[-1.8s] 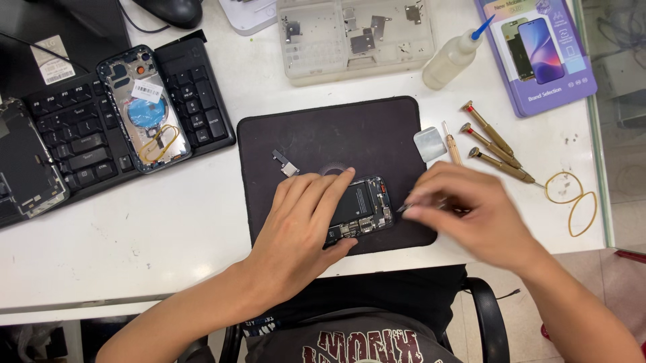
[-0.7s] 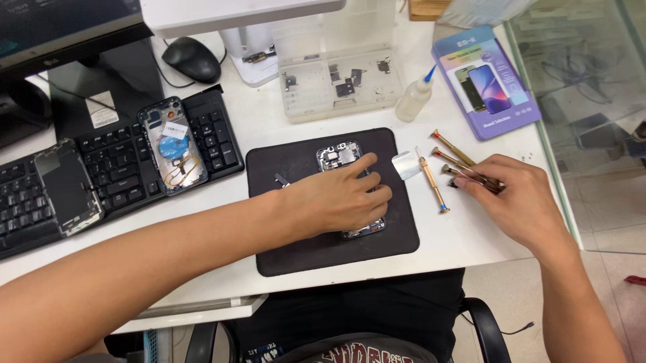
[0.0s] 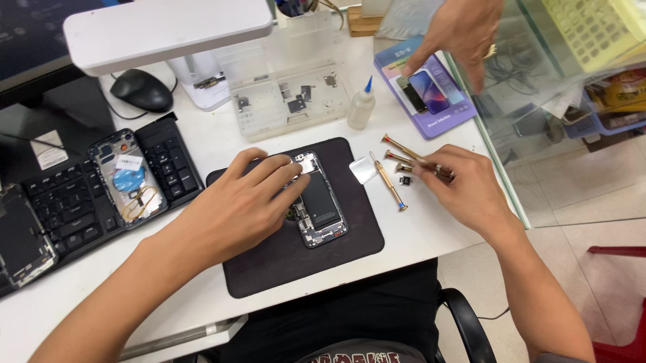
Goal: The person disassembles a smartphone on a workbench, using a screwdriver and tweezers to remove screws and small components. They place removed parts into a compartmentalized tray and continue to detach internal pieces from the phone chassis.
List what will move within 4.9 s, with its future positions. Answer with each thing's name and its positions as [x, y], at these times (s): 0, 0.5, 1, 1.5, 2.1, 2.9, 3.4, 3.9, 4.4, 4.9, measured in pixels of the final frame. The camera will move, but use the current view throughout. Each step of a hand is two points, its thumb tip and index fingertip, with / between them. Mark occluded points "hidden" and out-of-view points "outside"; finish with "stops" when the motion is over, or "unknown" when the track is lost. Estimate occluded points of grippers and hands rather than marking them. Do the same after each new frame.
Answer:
opened smartphone chassis with black battery: [315, 200] [305, 193] [303, 186] [301, 189] stops
curved metal tweezers: [434, 168] [431, 162] [372, 201] [390, 186] [376, 191] [350, 217] [339, 225] stops
left hand: [279, 213]/[303, 175] [288, 221]/[293, 202] [300, 245]/[297, 226] [311, 244]/[306, 231] [309, 239]/[304, 227] [303, 242]/[300, 234] [305, 241]/[302, 233] stops
right hand: [418, 172]/[418, 165] [409, 162]/[415, 134] [361, 207]/[354, 191] [377, 186]/[374, 171] [366, 195]/[361, 180] [341, 223]/[333, 211] [332, 236]/[323, 218] stops

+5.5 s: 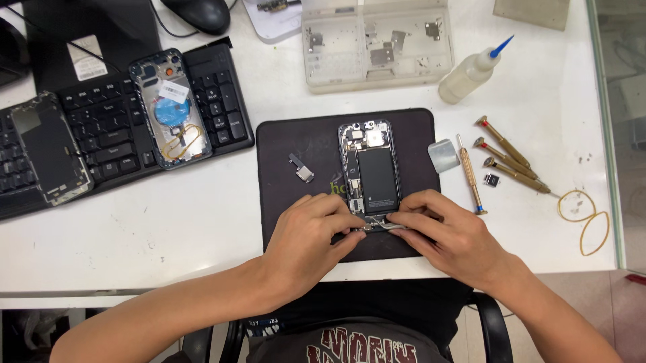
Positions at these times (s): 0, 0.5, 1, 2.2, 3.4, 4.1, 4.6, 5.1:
curved metal tweezers: [405, 228] [405, 229] [405, 232] [411, 239] [458, 211] [452, 210] [448, 212] [445, 215]
left hand: [361, 237]/[360, 227] [362, 236]/[363, 224] [364, 236]/[363, 227] [363, 240]/[359, 228] [356, 248]/[359, 217] [355, 244]/[356, 217] [361, 254]/[362, 229] [357, 250]/[357, 231]
right hand: [395, 235]/[391, 216] [395, 236]/[391, 218] [397, 239]/[391, 220] [401, 239]/[391, 223] [446, 210]/[445, 195] [439, 213]/[441, 193] [433, 218]/[432, 195] [375, 248]/[372, 231]

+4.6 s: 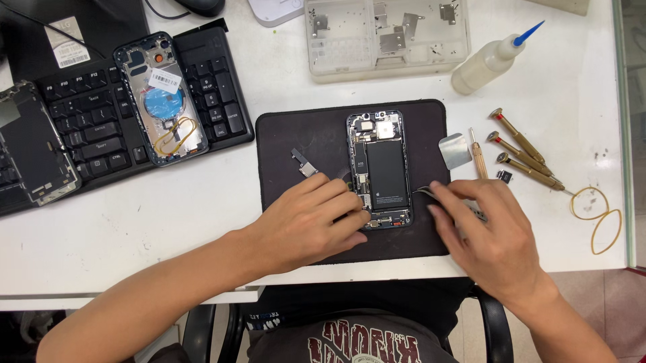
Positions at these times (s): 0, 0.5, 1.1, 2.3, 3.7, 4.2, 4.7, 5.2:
opened smartphone chassis with black battery: [380, 170] [376, 173] [375, 174] [373, 172] [367, 171] stops
left hand: [361, 245]/[363, 220] [357, 240]/[357, 221] [357, 243]/[354, 224] [360, 243]/[362, 220] [358, 233]/[357, 225] [355, 226]/[348, 221] [339, 224]/[334, 221] [340, 232]/[345, 220]
right hand: [436, 208]/[437, 184] [375, 239]/[373, 221] [380, 240]/[373, 224] [376, 238]/[376, 221] [381, 236]/[380, 220] stops

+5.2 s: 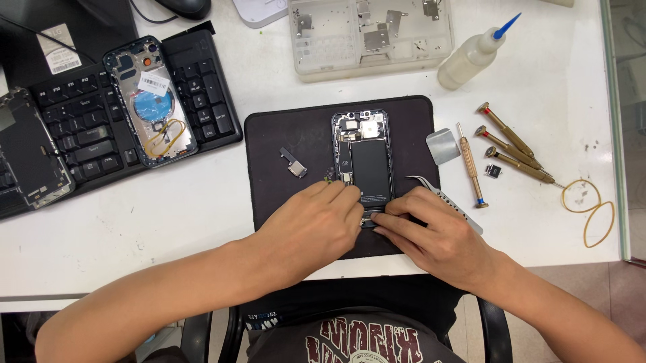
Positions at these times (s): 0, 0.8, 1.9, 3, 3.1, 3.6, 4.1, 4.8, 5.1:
left hand: [337, 232]/[341, 219] [322, 236]/[340, 222] [327, 233]/[338, 223] [353, 231]/[349, 224] [352, 231]/[349, 224] [352, 231]/[350, 221] [353, 229]/[349, 221] [340, 225]/[338, 220] [321, 226]/[337, 214]

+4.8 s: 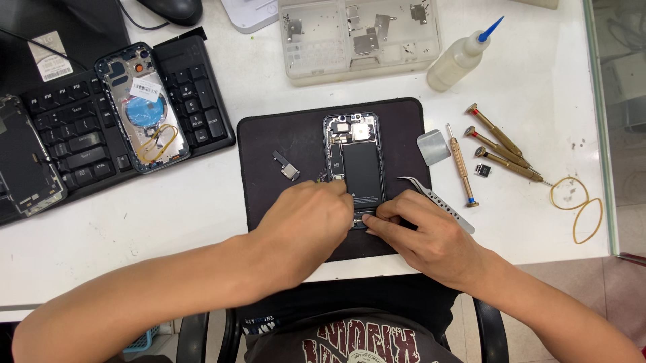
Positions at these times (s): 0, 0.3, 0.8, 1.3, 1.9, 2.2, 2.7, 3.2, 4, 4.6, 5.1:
left hand: [333, 227]/[331, 222] [314, 229]/[330, 217] [333, 219]/[326, 217] [325, 227]/[330, 221] [347, 234]/[343, 221] [347, 231]/[344, 221] [344, 232]/[341, 226] [347, 229]/[338, 221] [336, 217]/[317, 217] [335, 225]/[335, 216] [328, 225]/[327, 218]

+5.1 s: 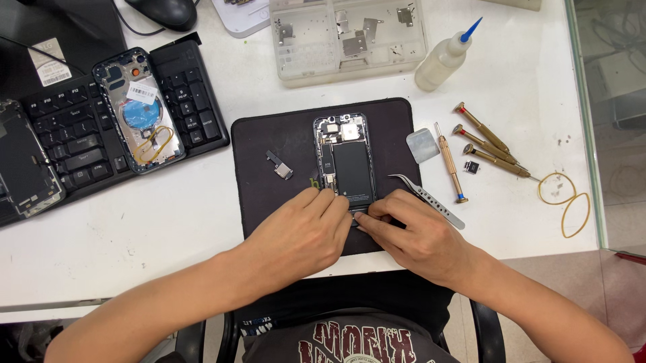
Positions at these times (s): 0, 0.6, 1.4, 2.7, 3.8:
opened smartphone chassis with black battery: [345, 170] [345, 172] [345, 170] [353, 190] [342, 243]
left hand: [324, 227]/[323, 221] [346, 240]/[337, 220] [345, 233]/[343, 223] [368, 242]/[396, 166] [452, 289]/[473, 242]
right hand: [367, 227]/[359, 215] [367, 228]/[359, 217] [368, 229]/[358, 215] [460, 192]/[462, 172] [510, 258]/[530, 243]

